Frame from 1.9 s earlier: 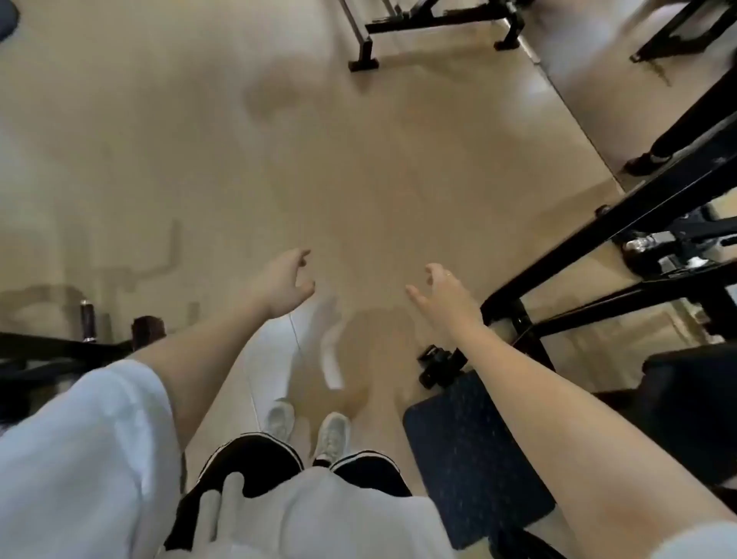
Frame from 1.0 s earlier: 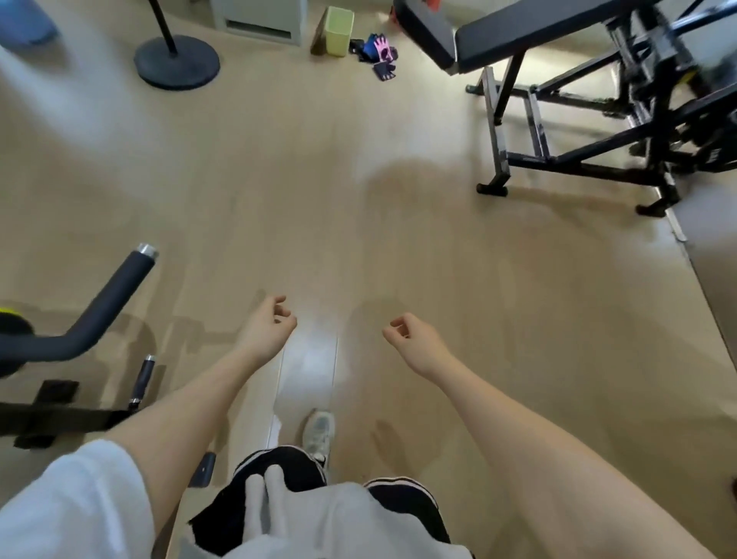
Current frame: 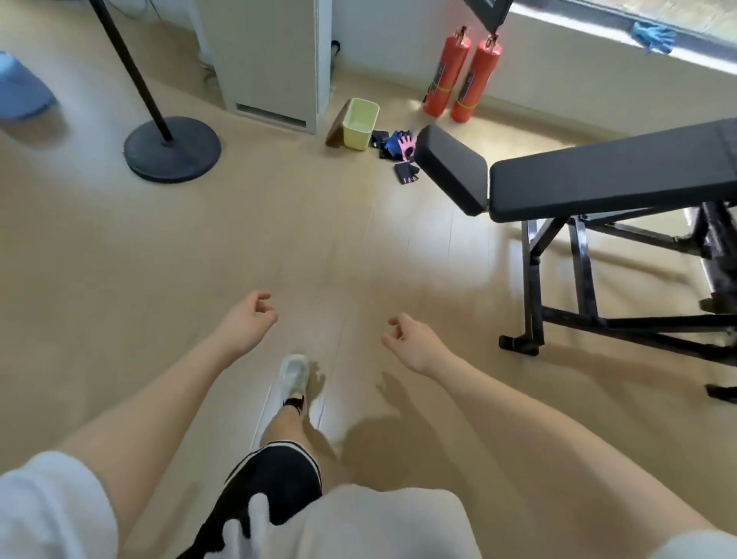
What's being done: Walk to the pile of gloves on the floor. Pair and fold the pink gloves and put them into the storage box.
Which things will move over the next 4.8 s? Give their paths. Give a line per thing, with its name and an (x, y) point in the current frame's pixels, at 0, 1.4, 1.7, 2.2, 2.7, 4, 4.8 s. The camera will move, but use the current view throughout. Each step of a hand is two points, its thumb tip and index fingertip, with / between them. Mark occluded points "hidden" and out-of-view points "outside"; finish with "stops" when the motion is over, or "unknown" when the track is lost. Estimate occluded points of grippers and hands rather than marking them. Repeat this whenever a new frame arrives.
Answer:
black glove with pink trim: (407, 173) (407, 173) (407, 173) (407, 173) (402, 175) (387, 140) (382, 128)
pink glove with black strap: (407, 146) (407, 146) (407, 146) (407, 146) (407, 146) (407, 143) (410, 161)
left hand: (274, 311)/(271, 295) (355, 15)/(352, 21) (374, 16)/(374, 23) (395, 108)/(394, 114) (388, 153)/(388, 156) (387, 130)/(388, 130) (383, 118)/(385, 119)
right hand: (382, 332)/(391, 318) (406, 52)/(409, 64) (409, 54)/(411, 66) (409, 124)/(411, 133) (406, 162)/(411, 163) (410, 139)/(414, 137) (406, 134)/(402, 128)

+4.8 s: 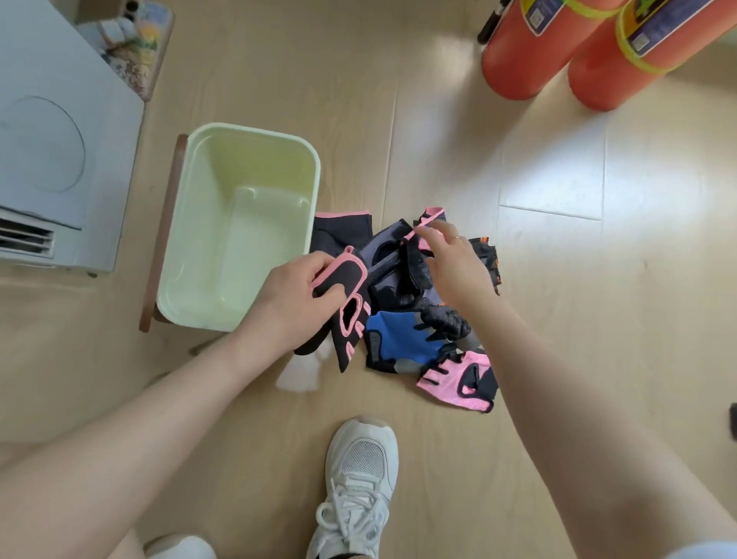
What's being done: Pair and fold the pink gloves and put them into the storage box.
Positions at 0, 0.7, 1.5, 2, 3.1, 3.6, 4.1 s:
black glove with pink trim: (341, 302) (359, 316) (354, 355) (387, 361) (304, 340) (288, 311) (293, 306)
black glove with pink trim: (341, 232) (341, 232) (341, 232) (341, 232) (341, 232) (340, 248) (373, 224)
blue and gray glove: (401, 341) (401, 341) (401, 341) (401, 341) (448, 346) (415, 360) (415, 360)
pink glove with black strap: (424, 240) (481, 312) (442, 332) (477, 354) stops
pink glove with black strap: (459, 382) (459, 382) (459, 382) (458, 377) (449, 417) stops
left hand: (337, 282)/(345, 276) (349, 293)/(354, 284) (371, 344)/(378, 337) (402, 350)/(413, 350) (295, 326)/(300, 321) (271, 282)/(276, 281) (288, 280)/(295, 280)
right hand: (438, 257)/(421, 228) (502, 275)/(501, 277) (477, 307)/(468, 303) (484, 382)/(504, 353) (396, 332)/(391, 318) (361, 236)/(363, 210) (401, 219)/(399, 202)

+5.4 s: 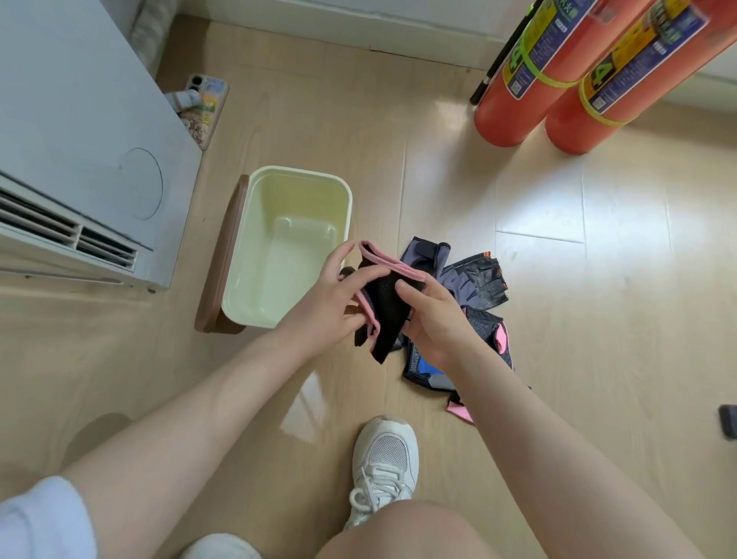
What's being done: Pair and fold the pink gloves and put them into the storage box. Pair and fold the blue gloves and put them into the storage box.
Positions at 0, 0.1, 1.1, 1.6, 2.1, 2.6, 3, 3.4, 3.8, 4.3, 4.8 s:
black glove with pink trim: (362, 311) (362, 302) (362, 286) (327, 266) (294, 253) (308, 265) (302, 267) stops
black glove with pink trim: (389, 296) (395, 293) (368, 274) (321, 245) (293, 251) (308, 266) (286, 261) stops
blue and gray glove: (428, 369) (428, 369) (428, 369) (428, 369) (428, 369) (428, 369) (428, 369) (428, 369) (438, 367) (436, 365) (437, 342)
blue and gray glove: hidden hidden hidden hidden hidden hidden hidden (483, 350) (503, 343) (515, 359) (516, 360)
pink glove with black strap: (493, 339) (493, 339) (493, 339) (493, 339) (493, 339) (493, 339) (508, 349) (537, 380) stops
left hand: (367, 312)/(393, 269) (369, 311)/(386, 287) (311, 251)/(353, 258) (284, 278)/(304, 260) (277, 261)/(265, 252) (295, 277)/(279, 272) (396, 264)/(408, 262) (434, 331)/(443, 333) (448, 361)/(450, 334) (451, 348)/(440, 352) (432, 332)/(438, 326)
right hand: (395, 282)/(385, 269) (402, 283)/(387, 270) (352, 305)/(348, 296) (367, 229)/(345, 228) (320, 207)/(315, 202) (367, 231)/(350, 223) (453, 343)/(458, 329) (491, 371)/(507, 367) (506, 358)/(507, 355) (497, 367)/(499, 354) (464, 346)/(465, 349)

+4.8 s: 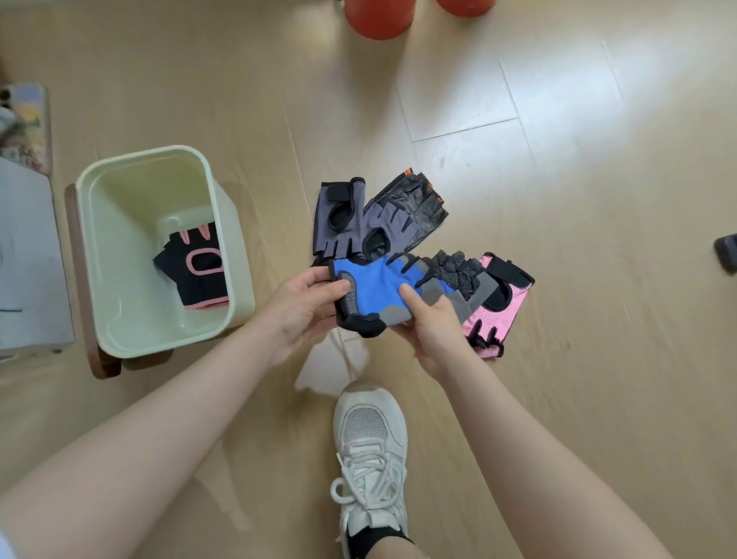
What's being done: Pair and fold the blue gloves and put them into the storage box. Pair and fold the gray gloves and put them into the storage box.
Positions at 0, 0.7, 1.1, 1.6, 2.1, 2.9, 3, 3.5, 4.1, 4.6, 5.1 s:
blue and gray glove: (375, 292) (336, 291) (365, 313) (334, 303) (316, 298) (234, 265) (196, 249) (201, 271) (196, 283) stops
blue and gray glove: (458, 280) (442, 281) (430, 245) (375, 270) (321, 303) (201, 269) (151, 254) (162, 266) (187, 285) stops
gray fingerless glove: (339, 219) (339, 219) (339, 219) (339, 219) (339, 219) (339, 219) (339, 219) (339, 219) (339, 219) (328, 216) (307, 266)
left hand: (349, 286)/(352, 276) (323, 273)/(326, 258) (332, 300)/(349, 294) (306, 294)/(321, 301) (298, 297)/(319, 300) (172, 256)/(175, 241) (131, 266)/(115, 245) (185, 299)/(180, 300) (268, 239)/(277, 222) (300, 212)/(311, 220) (292, 241)/(295, 230)
right hand: (398, 286)/(400, 289) (440, 319)/(432, 301) (457, 244)/(463, 229) (399, 261)/(388, 254) (338, 291)/(328, 263) (277, 259)/(259, 231) (231, 221)/(216, 200) (139, 222)/(160, 209) (368, 212)/(371, 210) (338, 235)/(327, 205) (363, 254)/(365, 244)

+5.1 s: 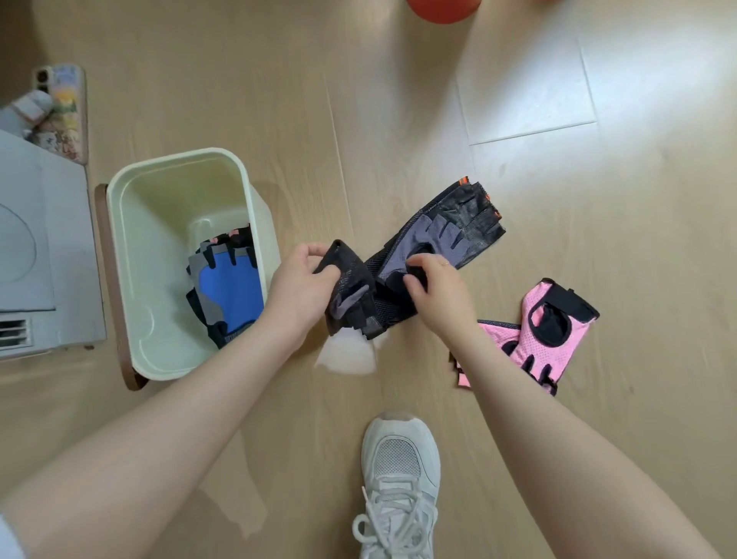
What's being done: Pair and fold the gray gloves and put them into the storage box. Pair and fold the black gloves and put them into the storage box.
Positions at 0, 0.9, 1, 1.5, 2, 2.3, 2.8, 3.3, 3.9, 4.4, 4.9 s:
gray fingerless glove: (349, 288) (356, 284) (353, 288) (319, 309) (211, 298) (212, 291) (234, 287) (214, 276) stops
gray fingerless glove: (420, 252) (375, 282) (372, 285) (302, 285) (167, 282) (167, 272) (199, 278) stops
black glove with orange tips: (389, 302) (389, 302) (389, 302) (389, 302) (389, 302) (389, 302) (389, 302) (407, 276) (382, 294) (323, 245) (319, 241)
black glove with orange tips: (463, 219) (463, 219) (463, 219) (463, 219) (463, 219) (463, 219) (463, 219) (463, 219) (463, 219) (446, 229) (446, 234)
left hand: (335, 262)/(339, 249) (356, 276)/(357, 262) (351, 284)/(357, 272) (244, 279)/(234, 253) (173, 338)/(146, 297) (155, 315)/(127, 298) (218, 320)/(188, 301) (341, 310)/(350, 286) (379, 299)/(378, 279) (311, 223)/(317, 214) (297, 225)/(302, 206)
right hand: (408, 274)/(410, 262) (373, 281)/(366, 272) (372, 284)/(366, 283) (325, 358)/(330, 272) (197, 262)/(196, 262) (206, 247)/(169, 231) (199, 231)/(186, 216) (405, 347)/(391, 328) (412, 295)/(392, 284) (418, 284)/(426, 267) (440, 272)/(434, 260)

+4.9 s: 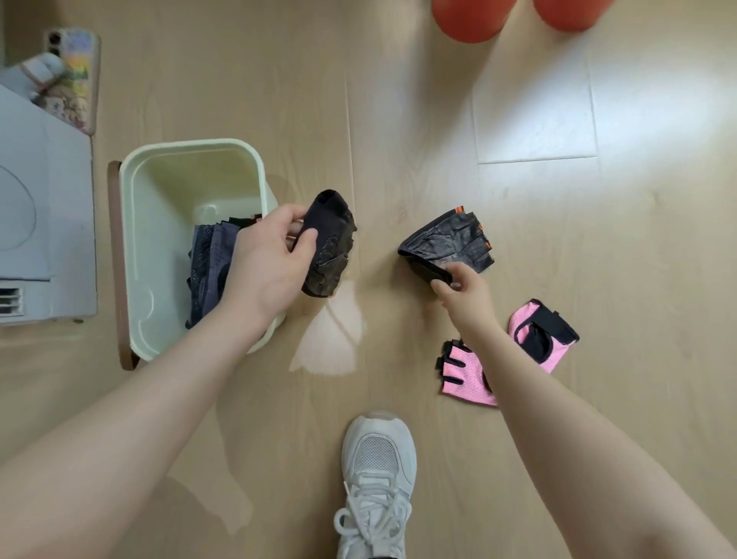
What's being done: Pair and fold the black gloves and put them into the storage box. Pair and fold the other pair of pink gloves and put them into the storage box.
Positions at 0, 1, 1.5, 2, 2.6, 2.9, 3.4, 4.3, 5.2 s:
black glove with orange tips: (327, 242) (298, 311) (218, 298) (240, 272) (223, 271) stops
black glove with orange tips: (447, 247) (300, 335) (207, 312) (240, 268) (226, 267) stops
pink glove with black strap: (539, 335) (539, 335) (539, 335) (539, 335) (539, 335) (536, 345) (514, 346) (426, 327) (332, 319)
pink glove with black strap: (471, 373) (471, 373) (471, 373) (471, 373) (471, 373) (471, 373) (471, 373) (464, 370) (359, 312)
left hand: (311, 226)/(317, 208) (284, 314)/(278, 287) (136, 330)/(105, 301) (200, 294)/(188, 303) (268, 281)/(269, 262) (424, 338)/(429, 334) (484, 351)/(483, 326) (426, 313)/(440, 314) (341, 273)/(358, 290)
right hand: (438, 283)/(433, 271) (274, 288)/(278, 270) (249, 271)/(242, 257) (200, 221)/(190, 201) (396, 302)/(386, 294) (516, 380)/(522, 369) (537, 363)/(535, 359) (498, 383)/(522, 374) (373, 285)/(346, 285)

